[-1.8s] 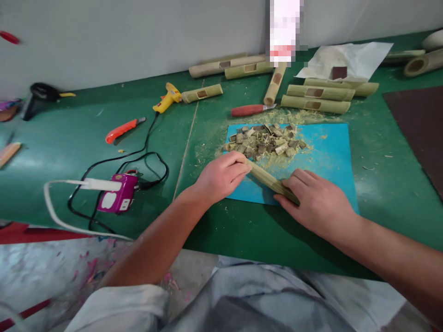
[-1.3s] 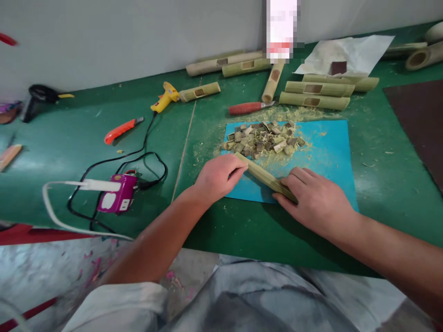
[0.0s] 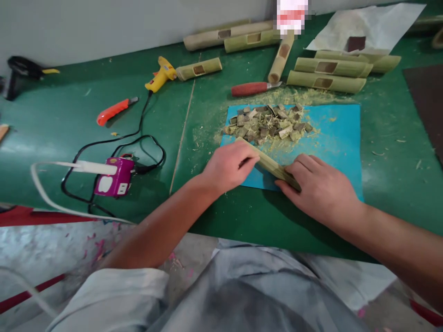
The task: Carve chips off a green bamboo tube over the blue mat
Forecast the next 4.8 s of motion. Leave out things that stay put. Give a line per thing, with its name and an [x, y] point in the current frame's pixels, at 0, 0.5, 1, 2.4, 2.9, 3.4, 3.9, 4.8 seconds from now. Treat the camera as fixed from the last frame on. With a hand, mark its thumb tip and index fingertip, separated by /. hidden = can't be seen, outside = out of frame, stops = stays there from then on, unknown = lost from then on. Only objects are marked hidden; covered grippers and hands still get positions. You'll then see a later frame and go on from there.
small dark piece of sandpaper: [244, 162] [248, 168] [242, 165] hidden [250, 166] [240, 159] [241, 159] [232, 149]
left hand: [253, 154]/[250, 159] [259, 161]/[256, 165] [257, 161]/[254, 165] [262, 163]/[258, 167] [262, 161]/[258, 167] [260, 160]/[256, 167] [259, 159]/[255, 163] [254, 153]/[251, 159]

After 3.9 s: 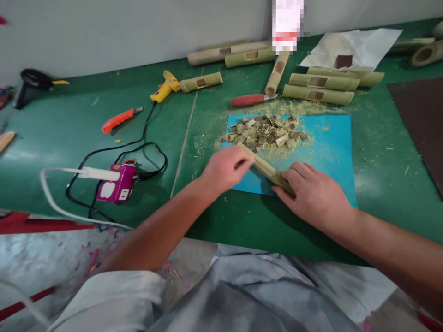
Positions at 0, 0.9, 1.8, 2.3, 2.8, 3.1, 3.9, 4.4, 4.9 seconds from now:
small dark piece of sandpaper: [240, 163] [232, 154] [235, 156] [244, 168] hidden hidden [251, 175] [235, 156] [227, 148]
left hand: [258, 163]/[254, 168] [253, 158]/[250, 163] [255, 160]/[252, 166] [261, 167]/[257, 172] [264, 170]/[260, 176] [260, 167]/[256, 173] [260, 165]/[257, 170] [247, 154]/[250, 153] [239, 145]/[239, 144]

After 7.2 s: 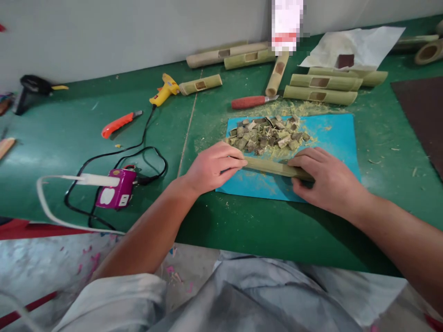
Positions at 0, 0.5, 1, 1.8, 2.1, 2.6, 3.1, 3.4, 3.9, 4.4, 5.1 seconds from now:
green bamboo tube with a cut slot: [278, 168] [273, 171] stops
small dark piece of sandpaper: [230, 162] [236, 159] [238, 155] [237, 154] [235, 154] hidden hidden hidden hidden hidden hidden
left hand: [242, 166]/[247, 166] [244, 155]/[246, 154] [241, 158]/[243, 154] [240, 158]/[237, 153] [238, 155]/[238, 155] [244, 160]/[247, 155] [249, 163]/[252, 161] [247, 162]/[251, 160] [251, 163]/[252, 161] stops
right hand: [297, 177]/[287, 168] [283, 182]/[284, 174] [282, 185]/[282, 178] [282, 186]/[281, 179] [282, 185]/[281, 179] [281, 185]/[281, 179] [280, 185]/[281, 177] [279, 185]/[281, 178] [278, 185]/[281, 179] [279, 184]/[281, 182] [278, 185]/[281, 183]

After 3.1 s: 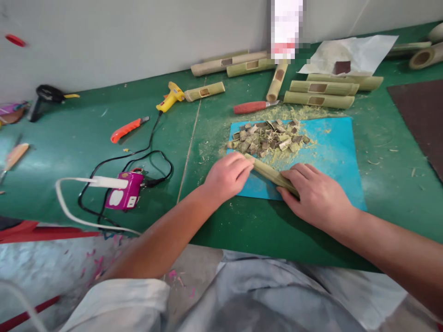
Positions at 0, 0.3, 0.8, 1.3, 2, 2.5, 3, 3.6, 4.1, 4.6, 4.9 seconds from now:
green bamboo tube with a cut slot: [273, 175] [272, 174] [272, 174] [271, 173] [272, 173] [271, 173] [271, 173] [271, 173] [271, 175] [277, 171] [281, 171]
left hand: [251, 165]/[254, 162] [250, 164]/[253, 162] [253, 165]/[255, 163] [254, 165]/[256, 165] [253, 167]/[256, 164] [251, 165]/[253, 162] [253, 166]/[254, 162] [250, 165]/[251, 162] [244, 162]/[244, 165] [243, 160]/[247, 158] [242, 159]/[245, 157]
right hand: [281, 186]/[282, 178] [281, 185]/[282, 178] [280, 186]/[282, 180] [280, 185]/[283, 183] [280, 185]/[282, 184] [280, 186]/[283, 184] [280, 185]/[283, 183] [280, 185]/[284, 182] [282, 187]/[285, 183] [291, 180]/[290, 174] [291, 177]/[289, 170]

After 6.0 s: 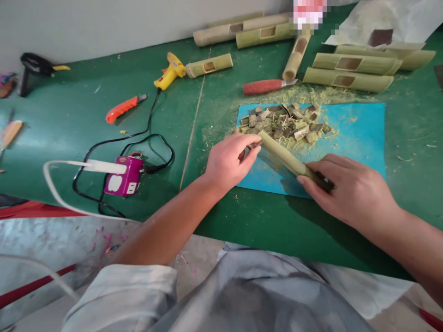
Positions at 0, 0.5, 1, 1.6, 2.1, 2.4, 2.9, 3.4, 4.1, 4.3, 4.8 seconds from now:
green bamboo tube with a cut slot: [294, 163] [290, 165] [294, 156] [290, 157] [289, 157] stops
small dark piece of sandpaper: [247, 150] [248, 148] [247, 147] [249, 145] [253, 140] hidden hidden hidden hidden hidden hidden
left hand: [255, 147]/[259, 141] [258, 144]/[263, 138] [259, 143]/[262, 136] [260, 143]/[264, 136] [264, 136]/[267, 134] [274, 147]/[273, 145] [276, 147]/[278, 142] [273, 144]/[274, 142] stops
right hand: [302, 178]/[305, 175] [293, 184]/[301, 173] [304, 176]/[307, 166] [299, 175]/[294, 157] [297, 175]/[292, 157] [297, 174]/[292, 157] [296, 175]/[293, 156] [297, 175]/[293, 157] stops

